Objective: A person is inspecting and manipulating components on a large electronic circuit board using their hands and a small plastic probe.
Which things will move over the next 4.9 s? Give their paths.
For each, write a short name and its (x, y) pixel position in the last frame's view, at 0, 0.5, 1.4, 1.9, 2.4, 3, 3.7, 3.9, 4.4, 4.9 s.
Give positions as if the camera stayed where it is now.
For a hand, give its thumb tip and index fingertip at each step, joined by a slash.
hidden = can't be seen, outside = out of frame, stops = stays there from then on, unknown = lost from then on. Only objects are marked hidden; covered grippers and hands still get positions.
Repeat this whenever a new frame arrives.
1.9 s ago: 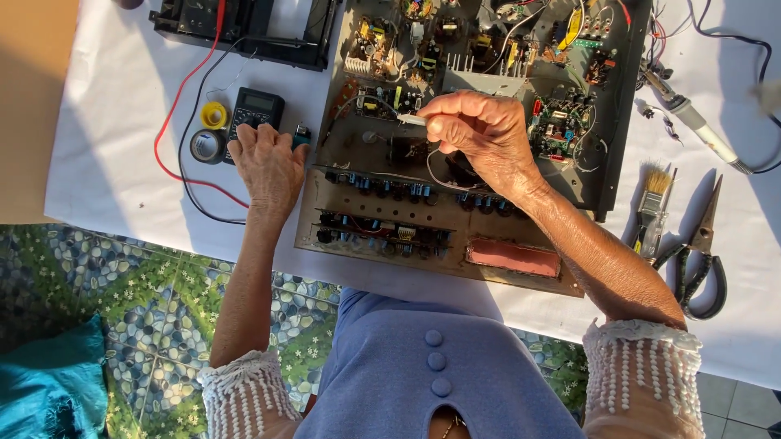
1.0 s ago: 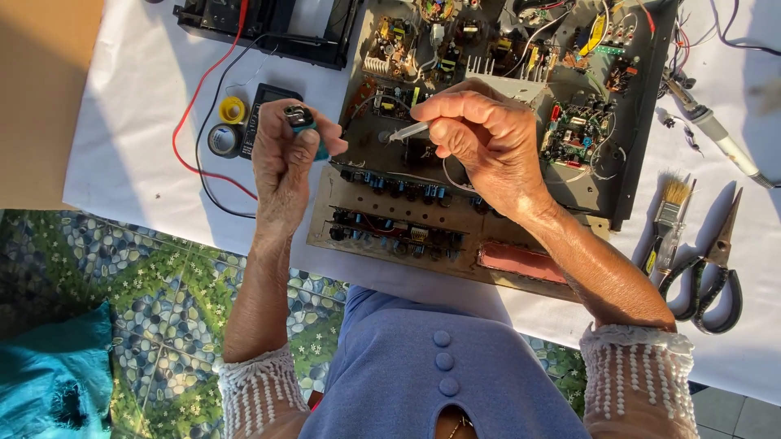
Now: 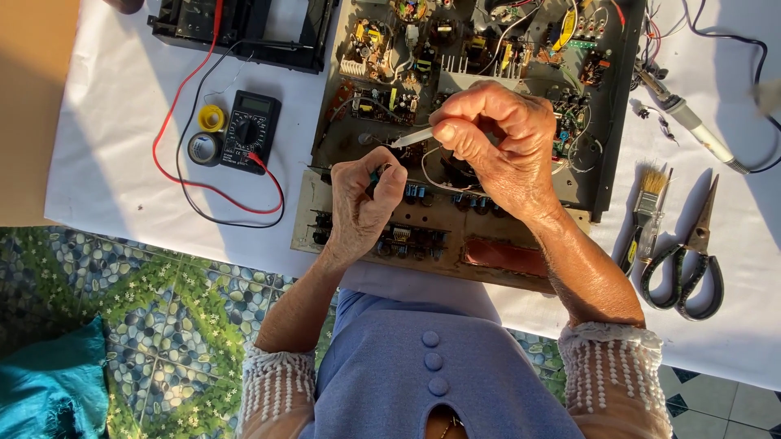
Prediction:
teal lighter: (376, 179) (380, 170) (381, 167) (379, 168) (384, 166) (387, 165) (274, 120) (284, 126) stops
translucent plastic glue stick: (414, 138) (411, 148) (410, 145) (407, 147) (406, 140) (403, 136) (444, 93) (459, 73) (430, 87) (427, 76)
left hand: (409, 171)/(395, 195) (416, 176)/(394, 185) (405, 169)/(383, 186) (401, 170)/(378, 183) (405, 171)/(391, 177) (420, 172)/(406, 170) (283, 126)/(267, 124) (293, 134)/(278, 119) (369, 103)/(369, 85) (422, 60)/(427, 45)
right hand: (432, 121)/(439, 125) (425, 132)/(432, 135) (426, 131)/(430, 130) (426, 140)/(424, 141) (422, 132)/(426, 134) (421, 133)/(424, 128) (469, 92)/(472, 84) (479, 72)/(480, 63) (444, 67)/(427, 67) (443, 44)/(433, 20)

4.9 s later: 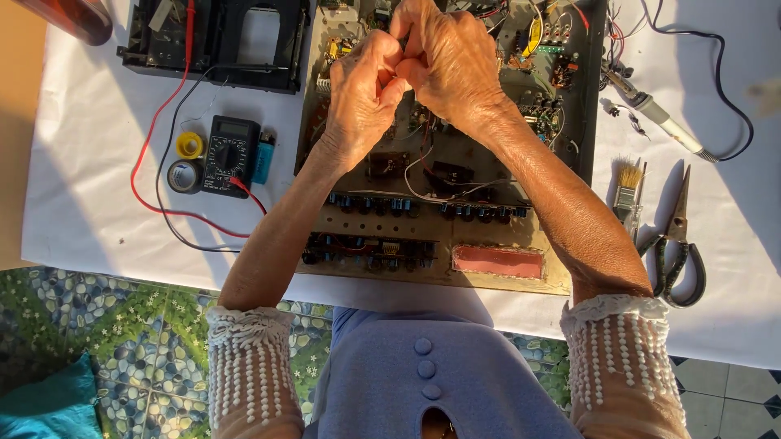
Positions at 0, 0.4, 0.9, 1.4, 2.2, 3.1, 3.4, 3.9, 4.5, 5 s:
left hand: (395, 78)/(398, 64) (386, 74)/(399, 71) (387, 90)/(395, 89) (385, 94)/(393, 93) (392, 98)/(396, 96) (397, 97)/(391, 102) (395, 99)/(387, 108) (385, 110)/(385, 117) (387, 105)/(390, 106) (388, 102)/(398, 94)
right hand: (414, 61)/(402, 39) (438, 60)/(434, 60) (439, 88)/(445, 68) stops

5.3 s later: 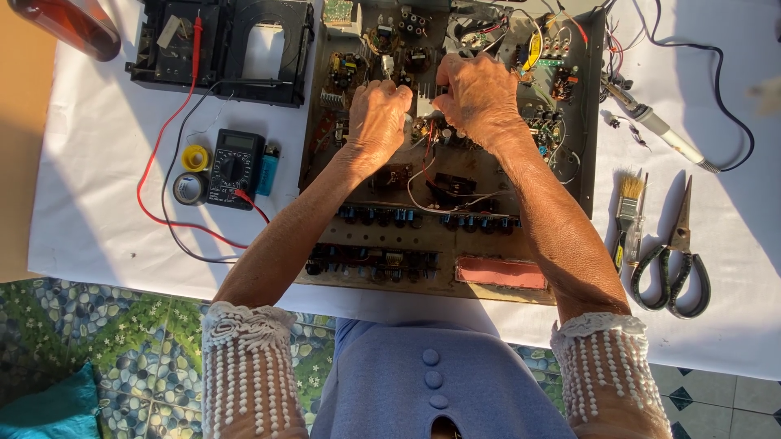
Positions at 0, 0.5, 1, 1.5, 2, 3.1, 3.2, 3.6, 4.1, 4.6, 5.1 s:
left hand: (393, 116)/(402, 108) (375, 135)/(385, 133) (392, 118)/(374, 109) (398, 116)/(406, 99) (386, 128)/(386, 133) (374, 118)/(388, 118) (381, 119)/(397, 119) (379, 122)/(389, 128) (391, 102)/(396, 102) (399, 111)/(399, 110) (396, 123)/(392, 129)

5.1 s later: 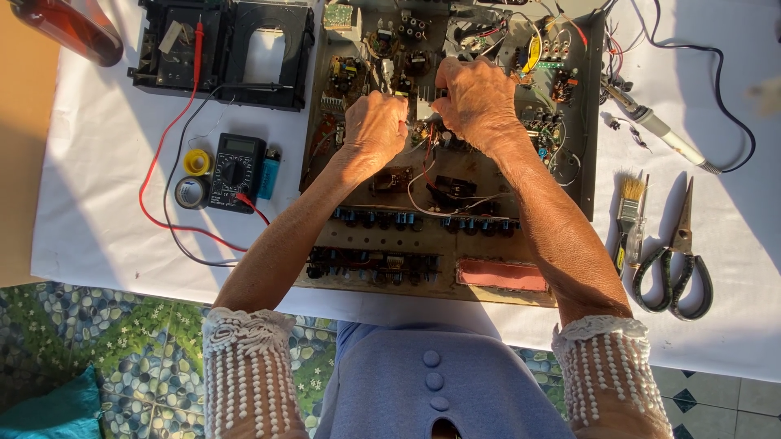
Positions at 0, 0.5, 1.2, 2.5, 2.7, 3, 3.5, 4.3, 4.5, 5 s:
translucent plastic glue stick: hidden hidden hidden (402, 128) (404, 133) (415, 129) (424, 130) (474, 154) (470, 156) (470, 143)
left hand: (395, 126)/(391, 132) (393, 125)/(388, 134) (395, 119)/(393, 127) (379, 120)/(386, 125) (384, 125)/(391, 131) (395, 135)/(396, 133) (411, 147)/(416, 139) (384, 191)/(394, 187) (383, 197)/(392, 191) (355, 200)/(363, 185)
right hand: (439, 104)/(447, 86) (440, 104)/(446, 88) (439, 104)/(446, 88) (436, 99)/(444, 83) (442, 95)/(444, 87) (445, 114)/(439, 110) (418, 147)/(416, 133) (483, 150)/(484, 151) (475, 150)/(477, 151) (481, 137)/(479, 144)

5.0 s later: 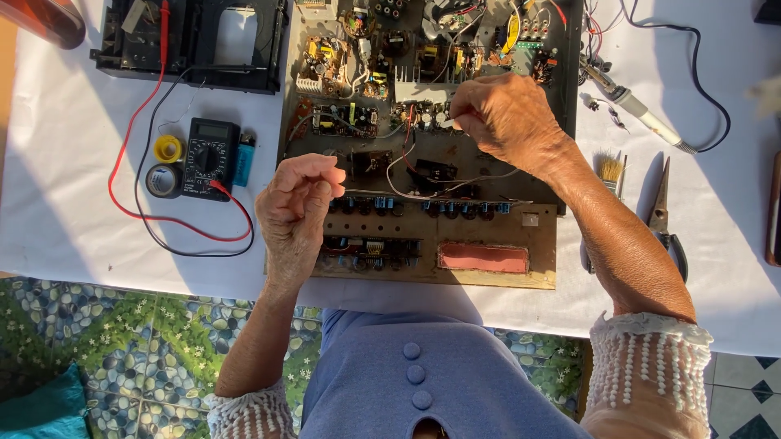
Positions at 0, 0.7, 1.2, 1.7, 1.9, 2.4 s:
translucent plastic glue stick: (448, 123) (320, 158) (242, 136) (258, 132) (237, 121) (204, 143)
left hand: (327, 181)/(336, 166) (312, 173)/(313, 159) (247, 147)/(242, 139) (262, 147)/(256, 141) (242, 135)/(234, 131) (213, 157)/(204, 152)
right hand: (460, 116)/(457, 123) (342, 168)/(342, 148) (375, 204)/(374, 201) (404, 221)/(397, 223) (401, 229)/(400, 229) (265, 132)/(258, 133)

